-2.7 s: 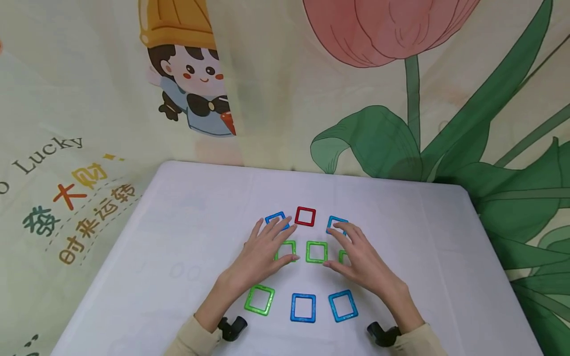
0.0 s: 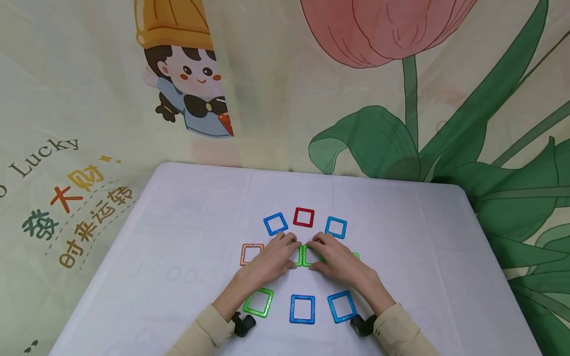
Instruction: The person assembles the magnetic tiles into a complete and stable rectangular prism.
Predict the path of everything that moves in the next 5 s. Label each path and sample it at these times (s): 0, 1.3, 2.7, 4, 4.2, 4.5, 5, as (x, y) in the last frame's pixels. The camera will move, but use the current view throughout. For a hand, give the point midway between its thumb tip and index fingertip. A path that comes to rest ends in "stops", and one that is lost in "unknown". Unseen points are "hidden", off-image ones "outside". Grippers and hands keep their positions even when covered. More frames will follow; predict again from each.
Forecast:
orange and purple square magnetic tile: (252, 255) hidden (269, 250) (279, 250) stops
left hand: (284, 253) (245, 252) (262, 245) (271, 245) (271, 245) (271, 246) (273, 242)

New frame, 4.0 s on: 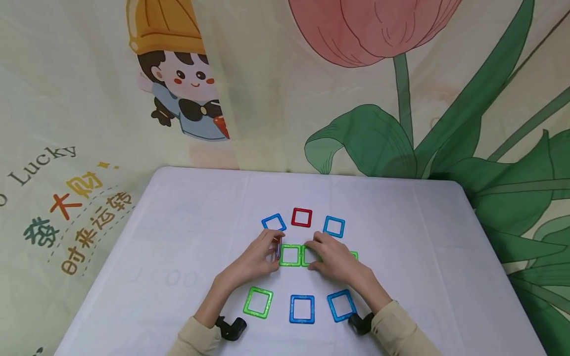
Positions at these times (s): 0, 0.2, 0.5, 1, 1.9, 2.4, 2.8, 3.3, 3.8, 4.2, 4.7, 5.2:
right hand: (290, 255) (290, 254) (290, 254) (290, 254) (291, 254) (296, 251) (307, 253) (316, 256) (314, 262) (308, 268) (301, 276) (292, 286)

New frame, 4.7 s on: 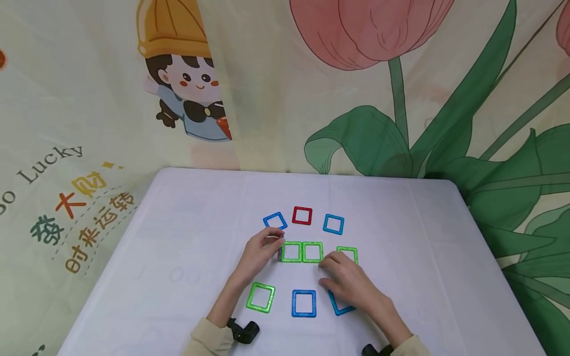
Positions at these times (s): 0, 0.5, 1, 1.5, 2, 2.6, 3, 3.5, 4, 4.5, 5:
dark blue square magnetic tile: (304, 304) (304, 304) (304, 304) (304, 304) (306, 296) (305, 286) (302, 279) (299, 273) (293, 265) (290, 258) (290, 260)
right hand: (303, 272) (293, 281) (289, 288) (289, 290) (289, 282) (287, 275) (284, 270) (281, 265) (276, 259) stops

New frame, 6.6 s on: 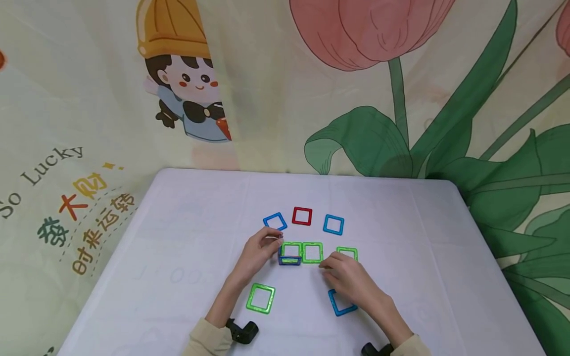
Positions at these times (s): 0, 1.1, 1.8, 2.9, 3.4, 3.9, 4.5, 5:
light blue square magnetic tile: (343, 301) (342, 300) (337, 289) (324, 265) (320, 262) (315, 260) stops
right hand: (306, 269) (320, 286) (315, 276) (304, 260) (301, 256) (295, 255) stops

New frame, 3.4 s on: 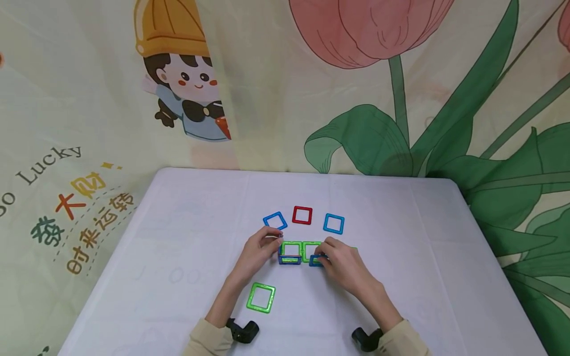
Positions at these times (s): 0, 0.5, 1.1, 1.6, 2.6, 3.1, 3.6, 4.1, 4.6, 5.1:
right hand: (301, 256) (295, 255) (295, 254) (295, 256) (295, 256) (304, 256) (315, 254) (327, 252) stops

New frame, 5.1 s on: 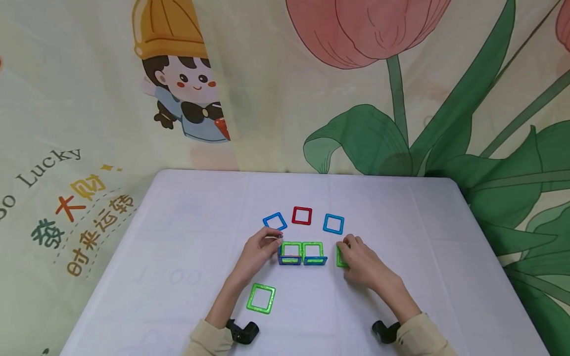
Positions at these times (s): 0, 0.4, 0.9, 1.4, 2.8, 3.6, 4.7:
green square magnetic tile: (346, 256) (342, 255) (342, 252) (336, 251) (329, 249) stops
right hand: (325, 254) (323, 253) (320, 250) (318, 249) (312, 247) (309, 246) (316, 239)

